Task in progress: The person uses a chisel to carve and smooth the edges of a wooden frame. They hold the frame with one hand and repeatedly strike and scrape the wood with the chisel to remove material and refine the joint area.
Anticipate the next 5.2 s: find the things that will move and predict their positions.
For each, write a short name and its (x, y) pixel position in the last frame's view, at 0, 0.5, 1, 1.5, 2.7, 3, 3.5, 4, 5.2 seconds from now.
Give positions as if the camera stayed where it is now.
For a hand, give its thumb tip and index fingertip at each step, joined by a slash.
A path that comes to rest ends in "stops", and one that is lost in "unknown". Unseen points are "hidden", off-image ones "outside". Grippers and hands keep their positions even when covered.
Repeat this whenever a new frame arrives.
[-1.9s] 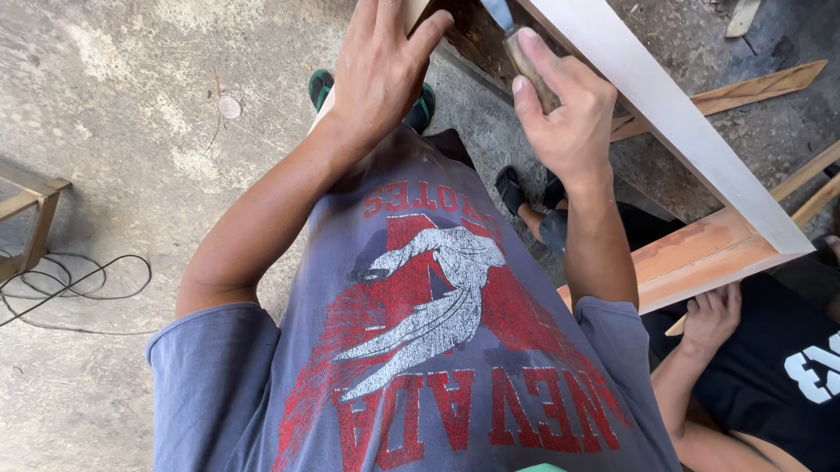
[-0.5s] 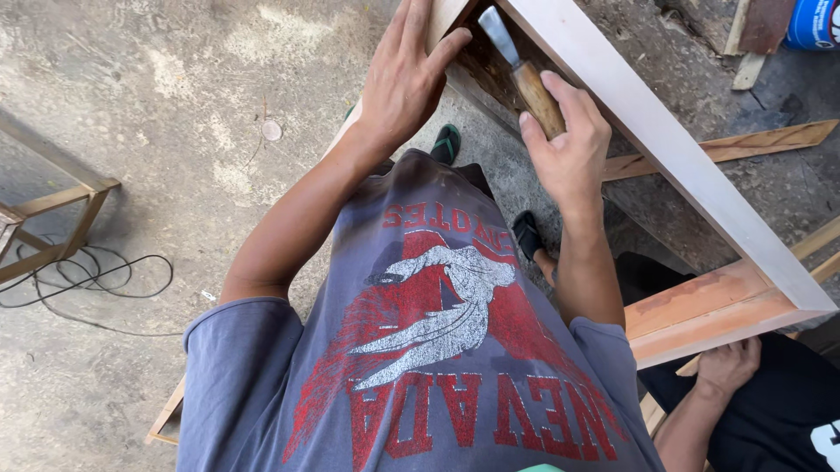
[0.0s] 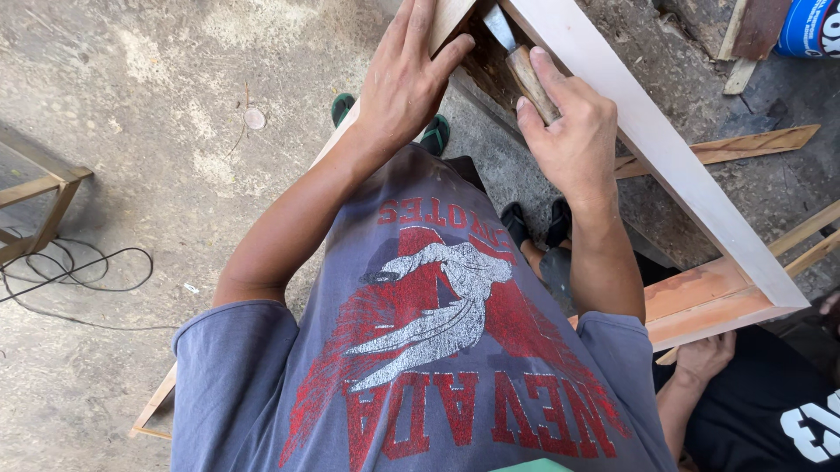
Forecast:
wooden-handled chisel: (520, 62) (536, 66) (525, 60) (525, 52) (528, 44) (508, 78) (536, 134) (554, 142) (466, 197)
left hand: (437, 68)/(462, 39) (435, 69)/(470, 42) (440, 69)/(462, 45) (440, 67)/(462, 43) (440, 70)/(464, 45) (429, 72)/(462, 19) (459, 42)/outside (440, 33)/(456, 8) (371, 85)/(355, 92)
right hand: (523, 106)/(539, 51) (545, 102)/(557, 61) (531, 96)/(544, 64) (531, 88)/(541, 55) (528, 81)/(538, 44) (511, 109)/(516, 84) (535, 160)/(553, 141) (549, 173)/(571, 153) (462, 221)/(480, 195)

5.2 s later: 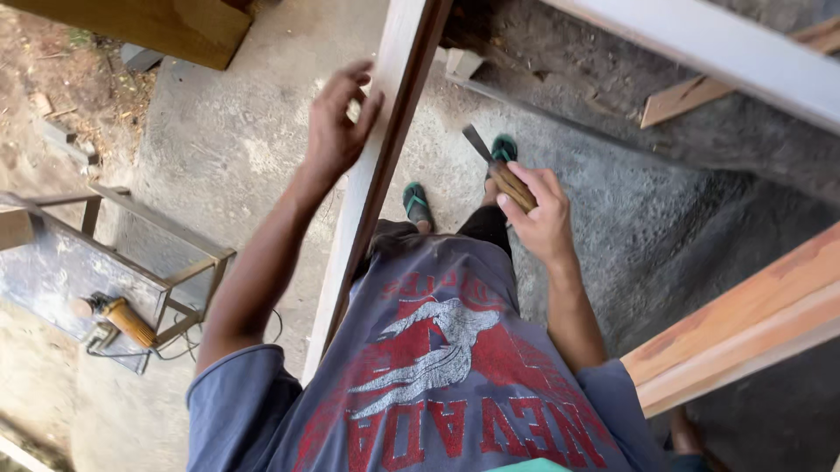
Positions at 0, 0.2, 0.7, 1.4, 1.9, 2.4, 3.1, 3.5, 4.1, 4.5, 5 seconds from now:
wooden-handled chisel: (497, 169) (480, 152) (442, 45) (446, 50) (443, 41) (441, 44) (441, 41) (439, 29) (445, 51) (497, 19) (480, 24)
left hand: (384, 90)/(373, 100) (389, 67)/(369, 28) (413, 54)/(378, 1) (408, 52)/(380, 1) (410, 52)/(382, 2) (408, 55)/(378, 5) (410, 52)/(378, 1) (407, 52)/(375, 6) (412, 46)/outside (412, 56)/(386, 5) (413, 44)/(388, 1)
right hand: (500, 195)/(512, 163) (479, 183)/(496, 155) (444, 88)/(460, 58) (449, 84)/(461, 48) (443, 76)/(458, 39) (445, 79)/(459, 47) (444, 78)/(457, 41) (438, 65)/(457, 31) (449, 82)/(474, 42) (496, 52)/(512, 23) (489, 59)/(494, 18)

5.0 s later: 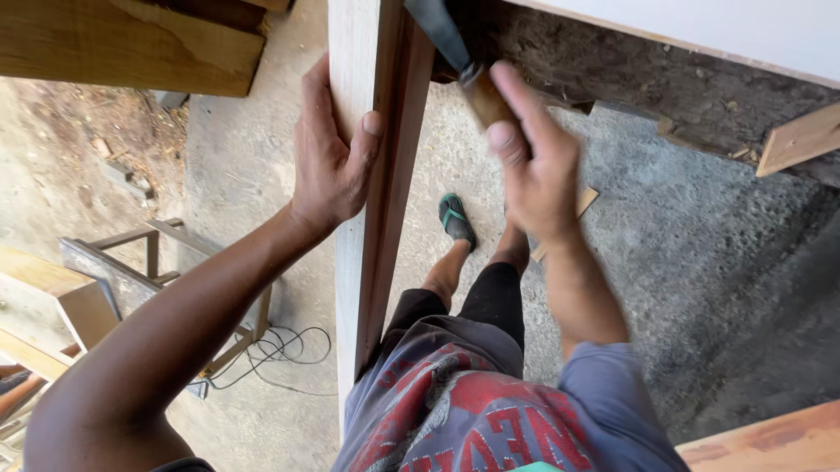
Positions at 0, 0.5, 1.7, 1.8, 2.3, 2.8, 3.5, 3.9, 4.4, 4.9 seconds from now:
wooden-handled chisel: (472, 75) (402, 90) (417, 93) (403, 111) (398, 92) (405, 90) (412, 99) (396, 93) (483, 46) (477, 49)
left hand: (377, 114)/(338, 56) (348, 112)/(342, 63) (348, 114)/(332, 55) (351, 116)/(334, 61) (346, 122)/(336, 63) (347, 113)/(330, 57) (354, 112)/(336, 59) (354, 113)/(343, 53) (358, 111)/(344, 62) (362, 114)/(340, 60)
right hand: (491, 126)/(494, 60) (408, 142)/(425, 77) (425, 151)/(439, 85) (406, 154)/(421, 90) (401, 135)/(415, 72) (401, 135)/(413, 75) (419, 142)/(430, 83) (405, 147)/(418, 74) (500, 94)/(482, 73) (506, 87)/(449, 58)

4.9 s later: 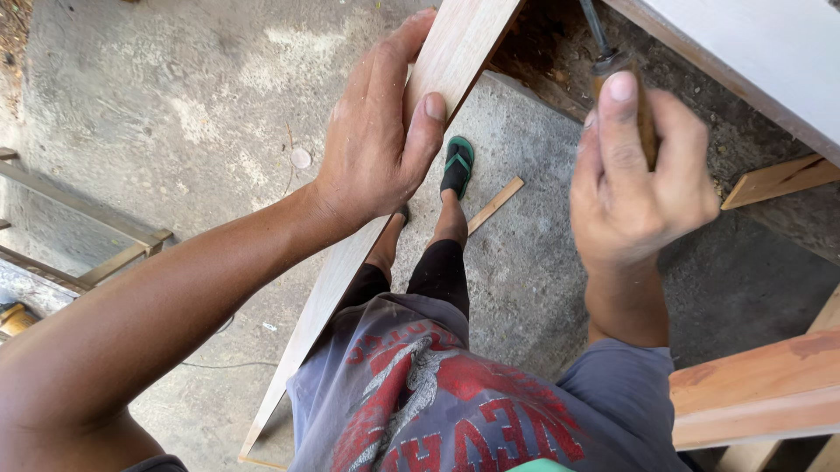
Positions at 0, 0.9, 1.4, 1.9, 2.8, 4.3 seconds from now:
wooden-handled chisel: (613, 68) (484, 110) (484, 98) (484, 98) (546, 269) (727, 194)
left hand: (434, 99)/(419, 28) (436, 99)/(426, 34) (436, 96)/(422, 26) (429, 92)/(416, 28) (476, 140)/(511, 105) (575, 94)/(544, 89)
right hand: (603, 107)/(614, 80) (491, 151)/(502, 87) (499, 140)/(504, 77) (499, 142)/(509, 77) (532, 289)/(555, 249) (732, 241)/(782, 185)

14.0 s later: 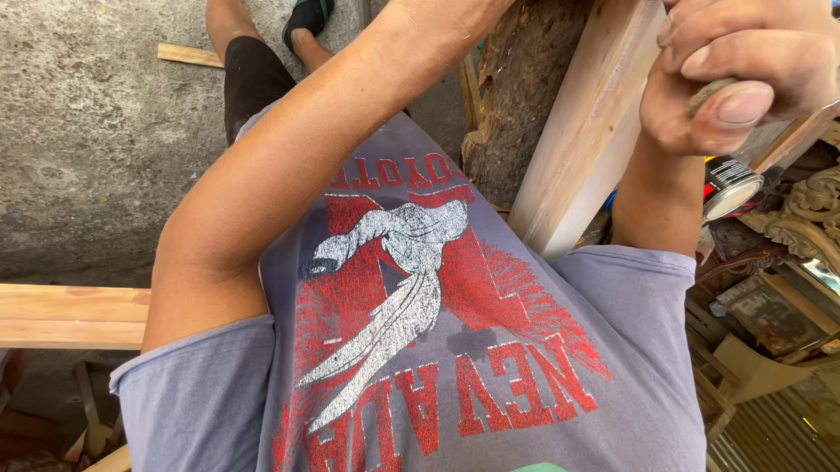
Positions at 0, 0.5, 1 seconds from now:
wooden-handled chisel: (709, 94) (765, 95) (698, 283)
right hand: (736, 111)/(706, 52) (785, 207)/(813, 160) (704, 336)/(738, 308)

